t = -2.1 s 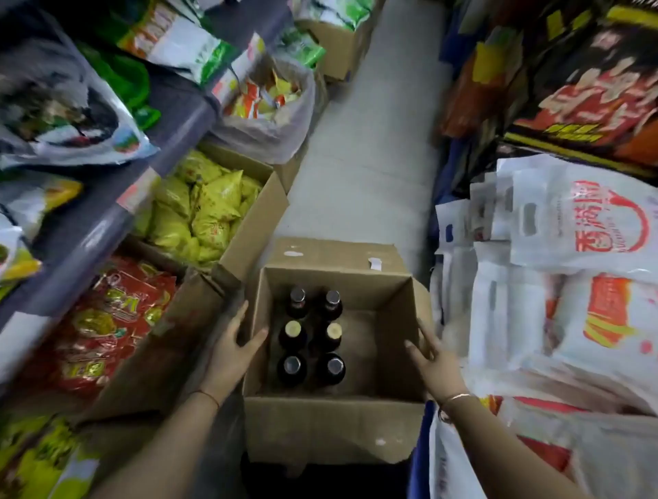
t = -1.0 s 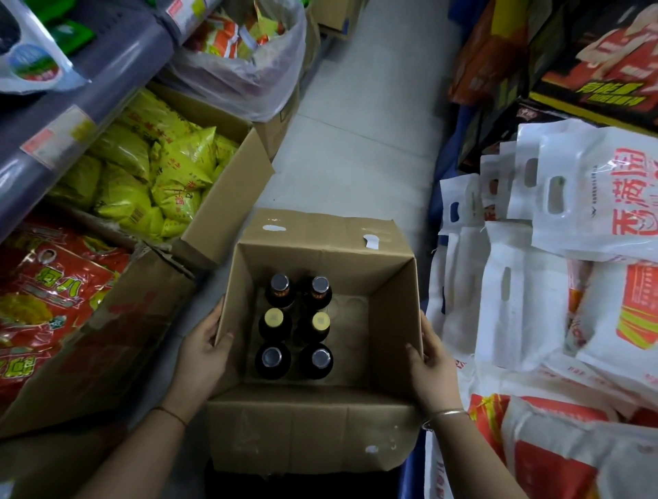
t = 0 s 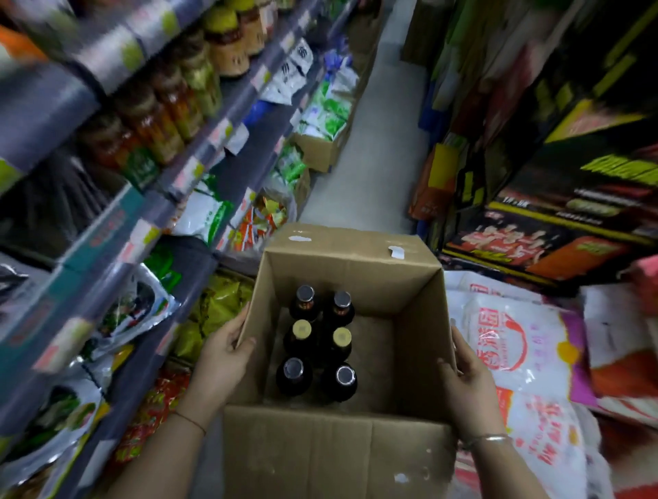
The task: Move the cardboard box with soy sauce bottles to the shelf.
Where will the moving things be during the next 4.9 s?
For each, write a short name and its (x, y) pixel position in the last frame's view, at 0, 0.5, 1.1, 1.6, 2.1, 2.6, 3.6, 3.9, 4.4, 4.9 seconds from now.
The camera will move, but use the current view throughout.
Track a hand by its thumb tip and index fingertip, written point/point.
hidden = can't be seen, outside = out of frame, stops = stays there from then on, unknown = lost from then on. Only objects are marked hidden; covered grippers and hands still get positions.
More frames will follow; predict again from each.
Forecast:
open cardboard box: (344, 350) (387, 155) (425, 20) outside outside outside (416, 46) (411, 52) (409, 67) (408, 75)
left hand: (253, 338)/(253, 302) (288, 124)/(285, 102) outside outside outside outside (385, 36)/(384, 28) (381, 42)/(379, 35) (382, 53)/(382, 47) (383, 59)/(382, 53)
right hand: (438, 361)/(445, 321) (490, 176)/(501, 136) (505, 22)/outside outside outside outside (447, 38)/(451, 31) (442, 45)/(445, 37) (438, 63)/(443, 57) (435, 71)/(441, 64)

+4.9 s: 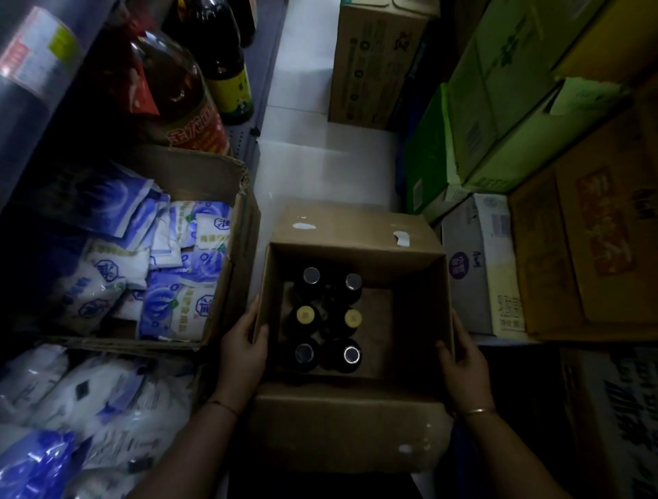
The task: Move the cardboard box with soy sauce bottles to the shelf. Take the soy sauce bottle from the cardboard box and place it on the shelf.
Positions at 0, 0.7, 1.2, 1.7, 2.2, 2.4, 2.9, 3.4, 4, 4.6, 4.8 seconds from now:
soy sauce bottle with bright yellow label: (304, 357) (304, 357) (317, 360) (316, 358) (302, 343) hidden hidden hidden hidden hidden hidden
soy sauce bottle with bright yellow label: (347, 357) (347, 357) (353, 365) (357, 360) (551, 338) hidden hidden hidden hidden hidden hidden
left hand: (265, 327)/(260, 294) (316, 367)/(304, 329) (323, 369)/(321, 338) (323, 364)/(325, 344) (379, 360)/(341, 265) unknown
right hand: (438, 343)/(448, 309) (371, 376)/(374, 345) (348, 378)/(344, 346) (355, 365)/(352, 347) (526, 360)/(573, 286) unknown

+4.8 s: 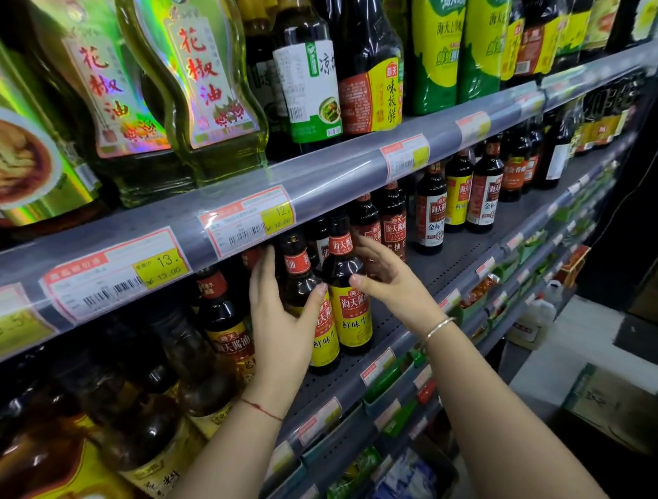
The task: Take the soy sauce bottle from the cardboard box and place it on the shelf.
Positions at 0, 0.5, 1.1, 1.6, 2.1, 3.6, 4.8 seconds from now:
soy sauce bottle with bright yellow label: (311, 309) (307, 305) (337, 286) (352, 260) (352, 259) hidden hidden
soy sauce bottle with bright yellow label: (347, 288) (347, 288) (376, 267) (392, 244) (389, 238) hidden hidden
left hand: (323, 286)/(271, 243) (341, 346)/(287, 310) (358, 317)/(318, 289) (372, 290)/(337, 270) (371, 282)/(336, 264) outside outside
right hand: (350, 280)/(357, 238) (346, 330)/(355, 283) (372, 305)/(379, 264) (386, 281)/(391, 246) (383, 274)/(389, 241) outside outside

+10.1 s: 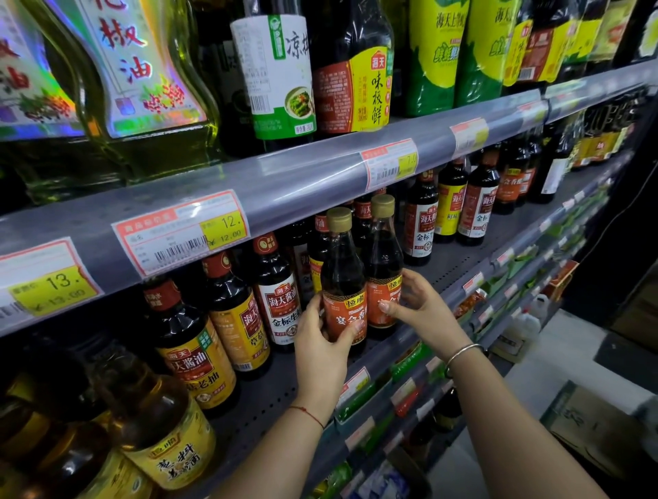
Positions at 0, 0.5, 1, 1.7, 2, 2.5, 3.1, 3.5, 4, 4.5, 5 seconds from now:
gold-capped bottle with orange label: (382, 270) (374, 267) (356, 272) stops
dark soy sauce bottle with mustard-yellow label: hidden hidden outside outside outside outside outside outside (335, 457) (214, 370) (215, 367)
dark soy sauce bottle with mustard-yellow label: hidden hidden outside outside outside outside outside outside (435, 412) (292, 330) (269, 336)
left hand: (360, 320)/(327, 289) (352, 326)/(320, 294) (434, 475)/(431, 442) outside outside outside outside outside/(488, 495) (400, 345)/(383, 314) (270, 290)/(253, 270) (248, 290)/(235, 280)
right hand: (380, 306)/(389, 270) (389, 302)/(401, 274) (460, 469)/(469, 450) outside outside outside outside outside (451, 317)/(450, 289) (302, 262)/(295, 237) (274, 269)/(263, 247)

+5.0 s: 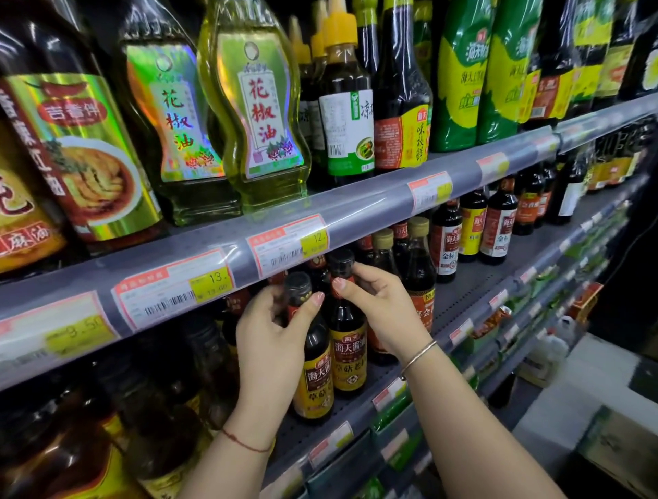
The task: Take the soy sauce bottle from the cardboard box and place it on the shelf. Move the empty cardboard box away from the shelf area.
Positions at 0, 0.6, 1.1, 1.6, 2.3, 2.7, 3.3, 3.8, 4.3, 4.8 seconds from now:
dark soy sauce bottle with mustard-yellow label: (308, 350) (308, 346) (306, 345) (305, 347) (289, 343) (289, 343) hidden hidden hidden hidden
dark soy sauce bottle with mustard-yellow label: (347, 327) (346, 325) (345, 325) (343, 329) (330, 322) (330, 322) hidden hidden hidden hidden
left hand: (320, 294)/(306, 287) (311, 286)/(300, 280) (327, 333)/(272, 287) (321, 351)/(283, 304) (339, 364)/(317, 322) (451, 439)/(450, 405) outside outside outside outside
right hand: (335, 279)/(327, 260) (331, 282)/(331, 266) (340, 316)/(347, 274) (338, 340)/(349, 289) (361, 344)/(373, 303) (475, 433)/(478, 408) outside outside outside outside

